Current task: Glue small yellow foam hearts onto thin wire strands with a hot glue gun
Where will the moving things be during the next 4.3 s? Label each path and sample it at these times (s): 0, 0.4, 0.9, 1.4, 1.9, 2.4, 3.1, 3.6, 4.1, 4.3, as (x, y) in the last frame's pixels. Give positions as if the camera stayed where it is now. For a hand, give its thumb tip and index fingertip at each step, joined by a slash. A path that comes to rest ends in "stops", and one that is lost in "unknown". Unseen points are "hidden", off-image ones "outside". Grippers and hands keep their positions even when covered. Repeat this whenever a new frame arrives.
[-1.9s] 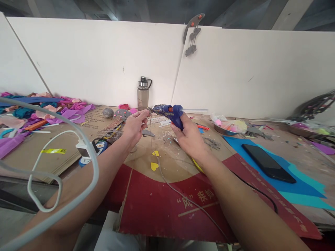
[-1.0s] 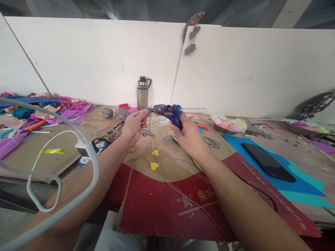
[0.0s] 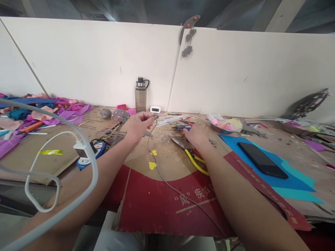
blue hot glue gun: (184, 129) (193, 133) stops
thin gray strand with small gray cutout: (155, 117) (161, 120) (163, 121) (163, 121) (162, 122) (162, 123) (163, 128) (162, 126) (164, 129) (164, 130)
left hand: (157, 118)/(153, 119) (160, 121)/(158, 121) (164, 120)/(161, 121) (163, 120)/(161, 122) (163, 121)/(160, 123) (164, 122)/(162, 125) (162, 129)/(164, 129) (162, 127)/(160, 130) (164, 128)/(162, 133) (163, 129)/(163, 133)
right hand: (181, 127)/(187, 127) (161, 124)/(167, 120) (166, 123)/(165, 125) (167, 122)/(166, 128) (167, 123)/(167, 127) (167, 122)/(165, 124) (166, 129)/(165, 129) (166, 127)/(165, 125) (168, 128)/(168, 130) (167, 129)/(168, 131)

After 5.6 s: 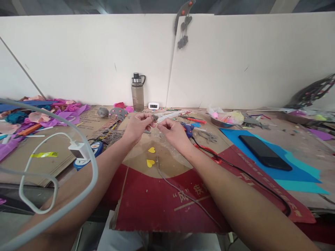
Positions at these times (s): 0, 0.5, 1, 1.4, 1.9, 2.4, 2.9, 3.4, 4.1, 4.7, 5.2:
blue hot glue gun: (187, 128) (187, 128) (183, 116) (178, 104) (160, 105) (160, 108) (160, 111) (154, 120) (159, 115) stops
thin gray strand with small gray cutout: (155, 119) (140, 108) (140, 109) (139, 109) (141, 108) (141, 109) stops
left hand: (156, 117)/(154, 121) (141, 109)/(139, 110) (142, 110)/(140, 111) (141, 111)/(138, 112) (141, 109)/(138, 112) (142, 109)/(140, 112) (143, 109)/(140, 113) stops
right hand: (159, 126)/(161, 130) (181, 119)/(182, 124) unknown

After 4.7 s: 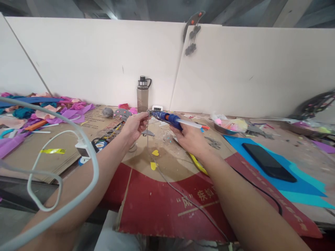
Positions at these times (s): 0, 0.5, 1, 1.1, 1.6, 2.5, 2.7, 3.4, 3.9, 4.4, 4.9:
blue hot glue gun: (170, 119) (170, 119) (175, 113) (180, 111) (180, 112) (201, 136) stops
thin gray strand with small gray cutout: (149, 113) (149, 113) (148, 112) (147, 112) (149, 113) (161, 119) (165, 120) (167, 120) (167, 121) stops
left hand: (150, 114)/(147, 116) (150, 114)/(146, 116) (147, 113)/(144, 115) (146, 113)/(144, 114) (150, 114)/(147, 115) (160, 122)/(158, 121) (163, 122)/(160, 122) (168, 122)/(167, 121) (168, 122)/(165, 123) stops
right hand: (173, 126)/(166, 115) (174, 126)/(166, 116) (173, 124)/(172, 120) (176, 122)/(178, 120) (176, 123)/(180, 120) (168, 120)/(171, 119) (164, 123)/(169, 121) (170, 121)/(170, 125) (171, 122)/(170, 126) stops

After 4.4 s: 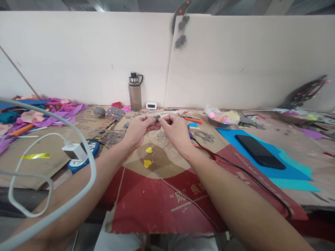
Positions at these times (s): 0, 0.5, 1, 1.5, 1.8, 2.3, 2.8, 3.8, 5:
thin gray strand with small gray cutout: (158, 118) (159, 120) (157, 121) (158, 122) (158, 122) (147, 122) (135, 115) (136, 112) (140, 117)
left hand: (158, 119)/(156, 122) (159, 121)/(157, 123) (158, 121)/(155, 124) (156, 119)/(158, 122) (157, 120)/(157, 123) (149, 123)/(147, 124) (136, 116)/(134, 118) (135, 115)/(134, 115) (140, 118)/(138, 119)
right hand: (161, 119)/(161, 124) (162, 120)/(163, 125) (160, 121)/(162, 125) (162, 121)/(163, 125) (161, 122)/(164, 126) (157, 129)/(160, 135) (169, 98)/(176, 99) (186, 152)/(194, 151) (185, 142)/(186, 148)

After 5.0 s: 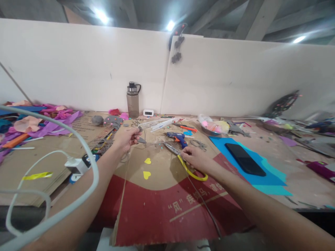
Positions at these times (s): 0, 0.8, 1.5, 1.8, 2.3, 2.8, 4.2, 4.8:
thin gray strand with small gray cutout: (140, 129) (141, 128) (142, 129) (146, 130) (146, 128) (144, 126) (145, 127) (147, 127)
yellow-handled scissors: (185, 163) (184, 163) (184, 162) (184, 163) (171, 158) (165, 156) (171, 154) (174, 160)
left hand: (139, 130)/(138, 131) (142, 129)/(140, 131) (143, 130)/(140, 131) (147, 131)/(145, 134) (145, 129)/(143, 132) (143, 128)/(143, 130) (144, 129)/(143, 132) (146, 128)/(145, 132)
right hand: (182, 154)/(183, 159) (168, 155)/(165, 151) (187, 160)/(186, 161) (194, 169)/(188, 157) (171, 161)/(166, 145) (167, 158)/(164, 145) (170, 155)/(164, 147) (178, 143)/(177, 145)

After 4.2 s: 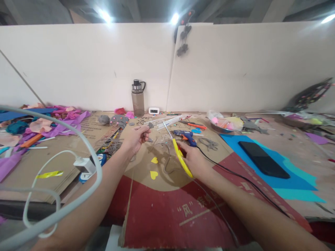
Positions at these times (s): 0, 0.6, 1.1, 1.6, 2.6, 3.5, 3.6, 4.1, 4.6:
blue hot glue gun: (186, 136) (186, 136) (185, 135) (185, 135) (182, 133) (182, 133) (183, 133) (181, 133) (177, 138)
yellow-handled scissors: (179, 153) (182, 160) stops
left hand: (150, 127)/(149, 130) (152, 126)/(151, 130) (151, 127)/(149, 131) (157, 128)/(153, 131) (153, 127)/(152, 130) (156, 127)/(151, 131) stops
right hand: (177, 154)/(172, 145) (186, 141)/(185, 143) (190, 141)/(190, 139) unknown

